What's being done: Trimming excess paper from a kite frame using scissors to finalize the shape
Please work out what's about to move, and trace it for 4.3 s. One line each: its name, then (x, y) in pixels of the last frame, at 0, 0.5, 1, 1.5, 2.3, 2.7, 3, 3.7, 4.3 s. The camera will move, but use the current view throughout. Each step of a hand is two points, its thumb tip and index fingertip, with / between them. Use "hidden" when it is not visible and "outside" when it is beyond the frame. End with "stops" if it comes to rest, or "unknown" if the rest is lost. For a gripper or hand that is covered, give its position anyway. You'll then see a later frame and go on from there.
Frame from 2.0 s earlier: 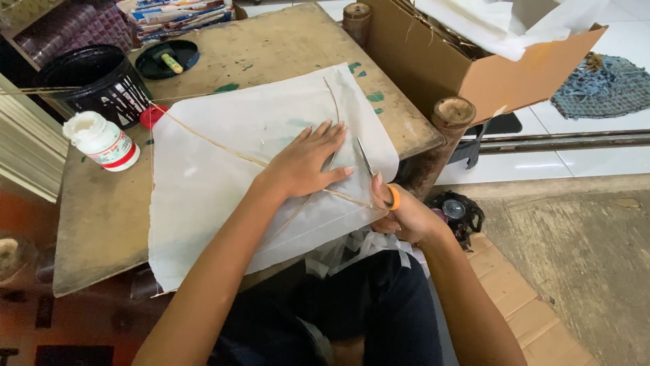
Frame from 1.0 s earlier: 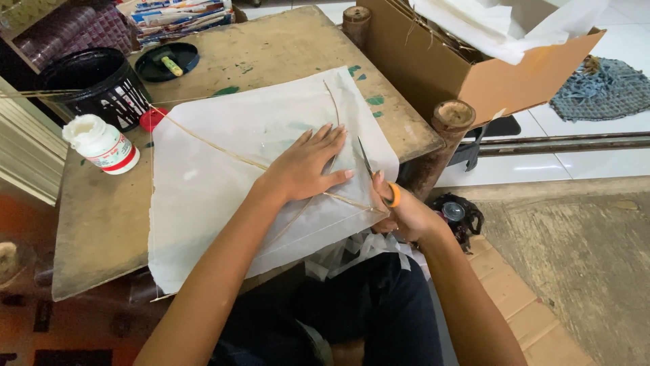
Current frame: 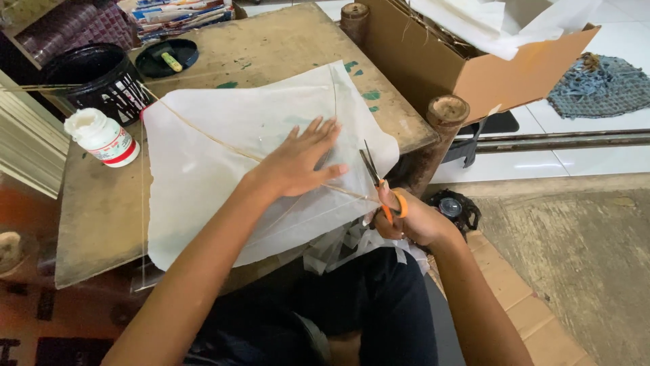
orange-handled scissors: (381, 191) (388, 188) (384, 177) (383, 166) (366, 159) (365, 153) (362, 162) stops
white paper kite with bamboo frame: (259, 168) (259, 165) (259, 160) (261, 156) (250, 153) (256, 156) stops
left hand: (350, 165)/(340, 127) (338, 164)/(336, 136) (353, 146)/(346, 128) (350, 155)/(348, 132) (333, 135)/(342, 114) stops
right hand: (381, 182)/(393, 228) (385, 166)/(394, 213) (377, 159)/(381, 202) (367, 152)/(380, 200) (356, 142)/(368, 186) (355, 136)/(368, 184) (344, 159)/(363, 197) (351, 172)/(368, 200) (355, 166)/(368, 196)

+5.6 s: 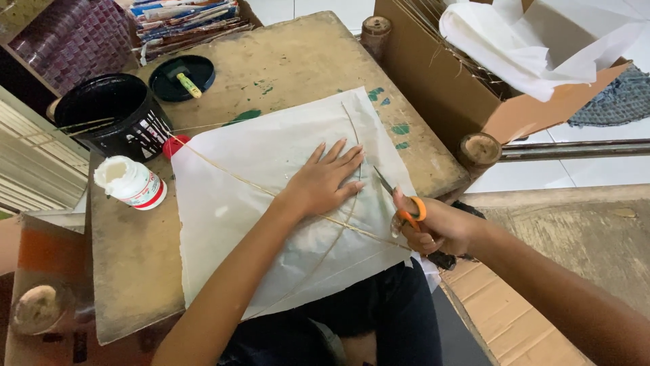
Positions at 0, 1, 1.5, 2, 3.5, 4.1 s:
orange-handled scissors: (399, 199) (393, 195) (391, 190) (391, 184) (384, 169) (383, 167)
right hand: (392, 188)/(403, 231) (383, 185)/(396, 221) (381, 186)/(396, 215) (381, 172)/(392, 204) (374, 154)/(380, 191) (370, 159)/(387, 192)

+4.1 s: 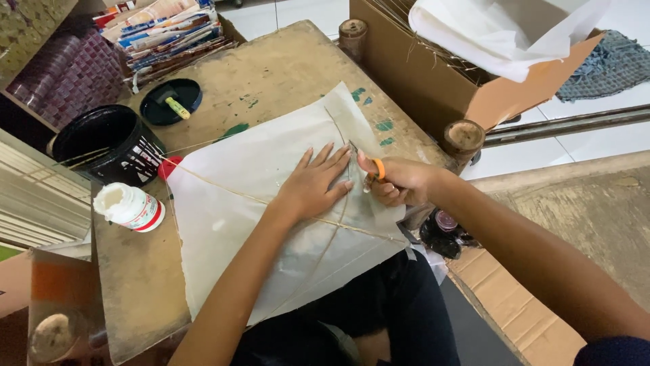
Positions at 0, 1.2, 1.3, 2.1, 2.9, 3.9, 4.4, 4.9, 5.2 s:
orange-handled scissors: (370, 164) (364, 153) (364, 153) (363, 146) (360, 142) (360, 141) (360, 138) (358, 135) (357, 130)
right hand: (356, 157)/(377, 187) (353, 146)/(368, 175) (353, 145)/(369, 173) (353, 138)/(372, 167) (351, 133)/(363, 169) (349, 131)/(363, 164) (350, 134)/(363, 162) (347, 132)/(362, 156) (347, 121)/(361, 154)

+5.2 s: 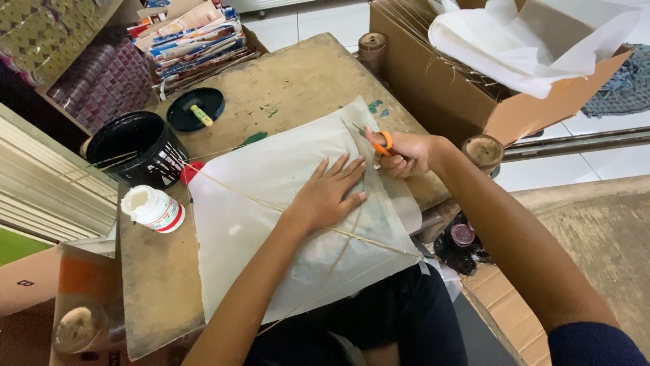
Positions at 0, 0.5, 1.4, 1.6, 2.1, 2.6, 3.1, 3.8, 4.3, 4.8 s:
orange-handled scissors: (375, 140) (374, 139) (369, 133) (369, 136) (366, 134) (368, 131) (368, 127) (369, 122) (366, 120) (363, 116)
right hand: (365, 131)/(378, 164) (364, 129)/(379, 158) (359, 125)/(382, 148) (359, 133)/(378, 150) (353, 127)/(381, 146) (356, 126)/(381, 142) (360, 125)/(379, 140) (357, 122)/(387, 132) (357, 120)/(378, 134) (354, 118)/(378, 126)

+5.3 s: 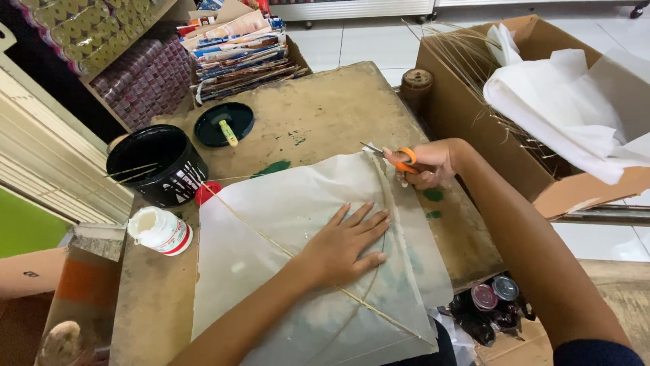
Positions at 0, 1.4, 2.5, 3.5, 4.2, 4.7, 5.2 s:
orange-handled scissors: (393, 159) (392, 156) (376, 149) (402, 144) (442, 214) (433, 252) (445, 252)
left hand: (385, 257)/(393, 223) (366, 209)/(364, 180) (364, 208)/(365, 179) (365, 211)/(365, 177) (351, 253)/(340, 218) (352, 274)/(325, 231) (377, 292)/(357, 244)
right hand: (383, 151)/(407, 172) (380, 147)/(407, 169) (367, 145)/(400, 158) (395, 124)/(387, 157) (432, 217)/(404, 211) (404, 274)/(407, 224) (418, 267)/(408, 229)

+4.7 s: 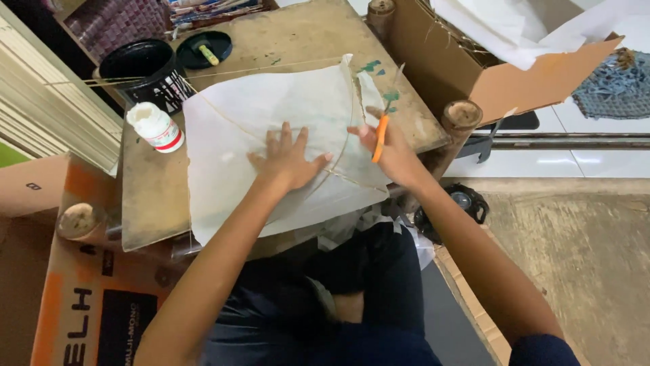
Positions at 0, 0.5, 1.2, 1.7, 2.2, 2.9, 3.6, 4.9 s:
orange-handled scissors: (384, 122) (393, 121) (428, 110) (414, 92) (368, 119) (341, 83) (367, 83) (464, 130)
white paper kite with bamboo frame: (281, 150) (290, 160) (322, 142) (318, 138) (318, 138) (309, 101) (320, 100) (328, 105)
left hand: (326, 155)/(304, 131) (346, 172)/(331, 144) (339, 167)/(346, 114) (328, 148)/(315, 122) (317, 124)/(313, 102) (311, 134)/(305, 114) (311, 138)/(299, 115) (376, 150)/(392, 126)
right hand: (360, 131)/(367, 109) (370, 123)/(368, 116) (387, 128)/(407, 98) (383, 92)/(389, 86) (340, 123)/(351, 106) (314, 90)/(329, 84) (337, 88)/(345, 80) (429, 130)/(433, 122)

